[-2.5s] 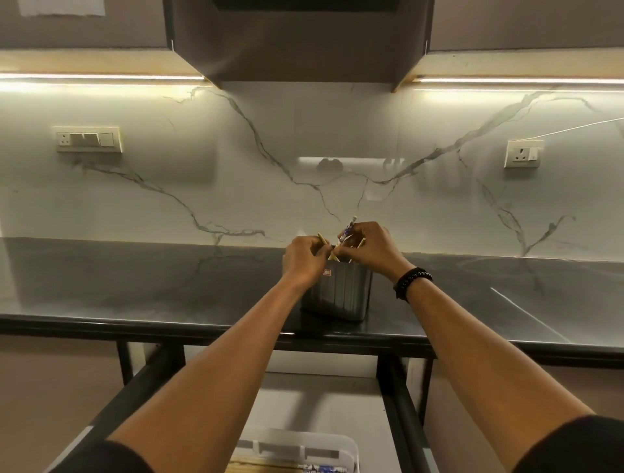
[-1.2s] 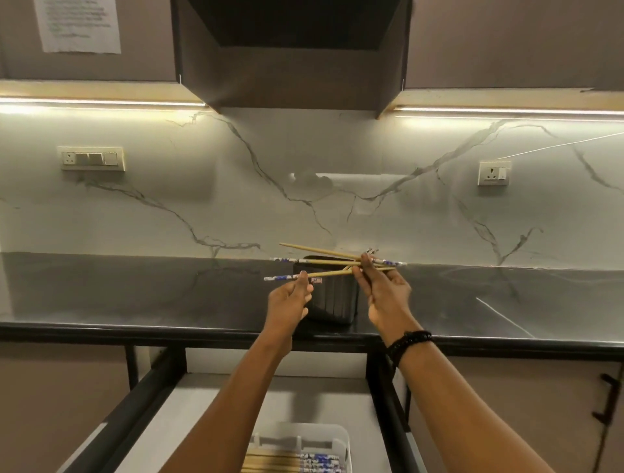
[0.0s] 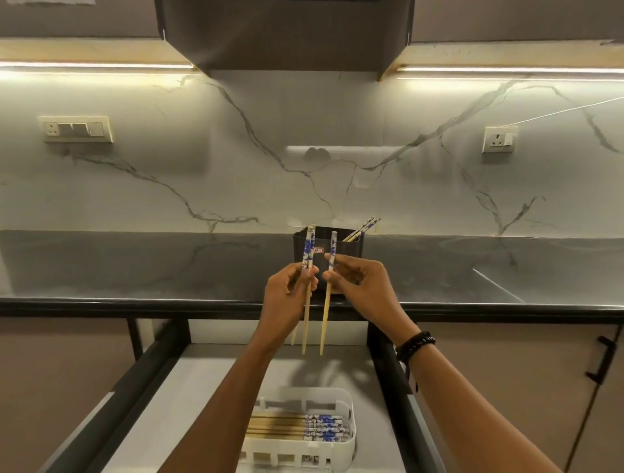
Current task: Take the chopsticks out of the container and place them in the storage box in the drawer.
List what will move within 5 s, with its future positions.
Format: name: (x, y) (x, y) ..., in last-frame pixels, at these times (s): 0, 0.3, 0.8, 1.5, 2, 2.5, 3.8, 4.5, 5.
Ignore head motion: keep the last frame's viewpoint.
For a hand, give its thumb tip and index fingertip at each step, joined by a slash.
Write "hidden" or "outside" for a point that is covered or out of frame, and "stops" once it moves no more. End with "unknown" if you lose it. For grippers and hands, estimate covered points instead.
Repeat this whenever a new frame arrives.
bunch of wooden chopsticks with blue-white ends: (316, 290) (319, 300) (323, 314) (323, 314) (315, 278) (284, 274) (281, 280) (274, 283) (292, 288)
left hand: (311, 269)/(317, 273) (315, 277)/(324, 279) (324, 289)/(333, 292) (329, 292)/(339, 305) (330, 282)/(341, 280) (285, 267)/(297, 264) (287, 271)/(296, 267) (283, 275)/(294, 271) (288, 280)/(300, 282)
right hand: (327, 273)/(326, 261) (322, 281)/(325, 260) (327, 277)/(319, 285) (336, 275)/(332, 269) (358, 261)/(352, 256) (373, 253)/(348, 254) (351, 269)/(338, 263) (334, 266)/(328, 264) (349, 295)/(344, 289)

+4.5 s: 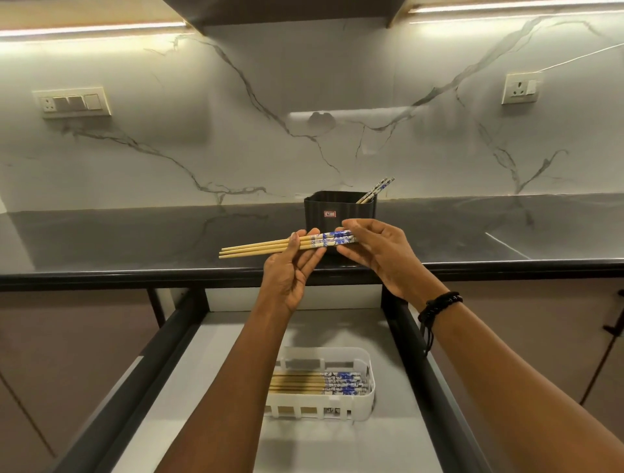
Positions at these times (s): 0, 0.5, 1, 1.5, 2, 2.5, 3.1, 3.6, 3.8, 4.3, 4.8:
bunch of wooden chopsticks with blue-white ends: (289, 246) (307, 250) (315, 258) (311, 259) (306, 263) (308, 273) (315, 328) (297, 363) (300, 374) hidden hidden
left hand: (297, 238)/(308, 234) (302, 243)/(315, 245) (262, 252)/(270, 250) (260, 254)/(269, 252) (255, 255)/(261, 252) (261, 261)/(268, 261) (256, 303)/(246, 306) (259, 333)/(237, 337) (258, 337)/(236, 341) (261, 332)/(238, 332) (309, 257)/(294, 263)
right hand: (350, 225)/(342, 224) (366, 254)/(359, 249) (389, 244)/(368, 243) (384, 244)/(365, 241) (369, 254)/(359, 255) (360, 279)/(353, 272) (357, 315)/(354, 314) (339, 350)/(337, 350) (336, 358)/(337, 360) (331, 351)/(330, 344) (359, 218)/(374, 218)

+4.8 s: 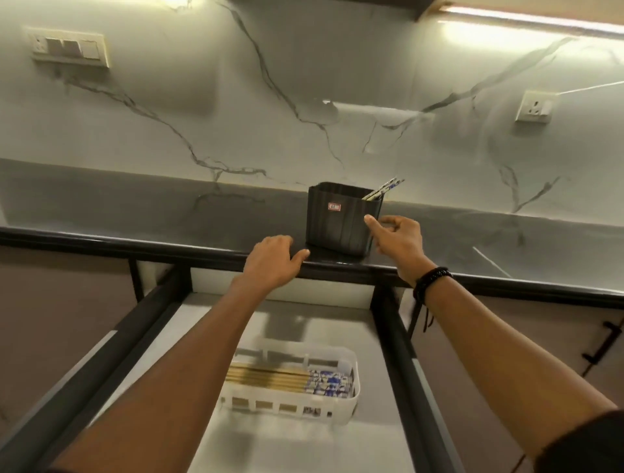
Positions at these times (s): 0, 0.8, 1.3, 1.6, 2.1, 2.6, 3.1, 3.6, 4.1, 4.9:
bunch of wooden chopsticks with blue-white ends: (375, 194) (361, 186) (352, 178) (372, 160) (344, 231) (331, 249) (318, 248) (298, 270) (314, 288) (333, 251)
left hand: (308, 249)/(291, 253) (311, 256)/(294, 252) (303, 256)/(287, 267) (294, 244)/(291, 251) (298, 240)/(292, 224) (297, 251)/(303, 255) (275, 237)/(281, 243) (264, 220)/(265, 234) (301, 233)/(313, 240) (324, 251)/(323, 259)
right hand: (366, 215)/(379, 218) (375, 167)/(371, 173) (360, 164)/(364, 160) (394, 145)/(399, 143) (367, 216)/(366, 212) (364, 230)/(358, 228) (365, 251)/(360, 250) (367, 247)/(368, 243) (312, 267)/(308, 263) (355, 238)/(354, 236)

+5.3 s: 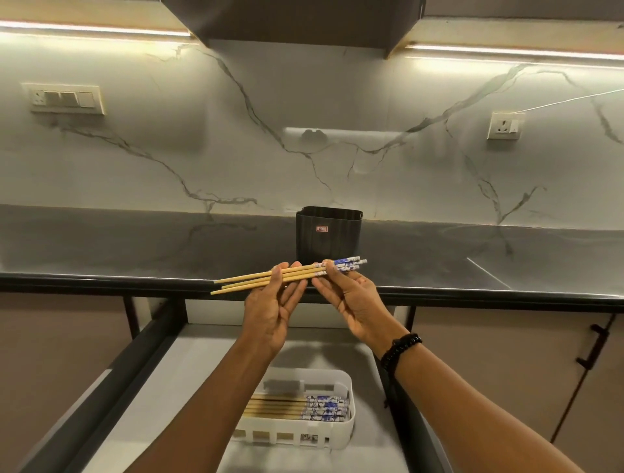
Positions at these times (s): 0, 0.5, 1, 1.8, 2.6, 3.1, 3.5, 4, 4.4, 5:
bunch of wooden chopsticks with blue-white ends: (290, 276) (277, 271) (274, 271) (271, 275) (271, 277) (286, 288) (293, 289) (293, 289) (290, 291) (297, 348)
left hand: (279, 269)/(289, 265) (270, 265)/(279, 263) (269, 265)/(278, 264) (270, 267)/(276, 265) (267, 270)/(273, 269) (285, 280)/(292, 281) (269, 277)/(276, 278) (265, 274)/(273, 274) (265, 279)/(271, 277) (239, 310)/(231, 320)
right hand: (331, 264)/(320, 266) (353, 249)/(330, 249) (346, 252)/(320, 252) (343, 257)/(329, 258) (331, 265)/(323, 260) (340, 291)/(335, 287) (347, 298)/(340, 289) (344, 302)/(336, 293) (341, 304)/(334, 294) (339, 341)/(336, 338)

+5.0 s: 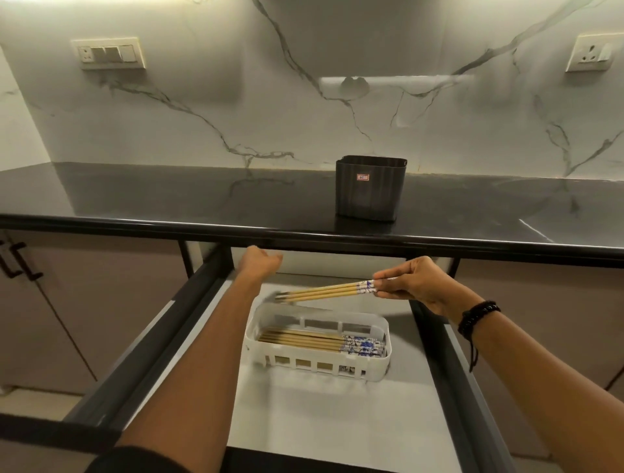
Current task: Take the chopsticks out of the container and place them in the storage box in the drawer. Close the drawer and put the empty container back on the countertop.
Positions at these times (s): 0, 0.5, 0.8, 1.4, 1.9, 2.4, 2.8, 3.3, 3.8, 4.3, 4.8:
bunch of wooden chopsticks with blue-white ends: (336, 291) (320, 329) (318, 334) (315, 340) hidden hidden hidden hidden hidden hidden hidden
black ribbed container with red label: (370, 188) (370, 188) (370, 188) (370, 188) (370, 188) (370, 188) (370, 188) (370, 188) (370, 188) (370, 188) (369, 169)
kitchen drawer with white interior and black handle: (302, 361) (302, 361) (302, 361) (302, 361) (302, 361) (291, 419) (308, 321) (317, 267) (320, 272) stops
left hand: (281, 254)/(274, 263) (279, 294)/(260, 297) (279, 295)/(260, 297) (284, 294)/(262, 291) (324, 415)/(330, 364) (316, 465)/(341, 363) (328, 334)/(329, 250) (337, 256)/(320, 222) (327, 253)/(320, 227) (329, 215)/(325, 211) (344, 146)/(345, 149)
right hand: (379, 286)/(375, 283) (361, 324)/(361, 324) (358, 332)/(358, 327) (345, 338)/(340, 329) (341, 375)/(334, 373) (349, 468)/(340, 422) (344, 334)/(338, 279) (352, 261)/(349, 226) (357, 247)/(348, 225) (379, 213)/(387, 209) (390, 145)/(396, 146)

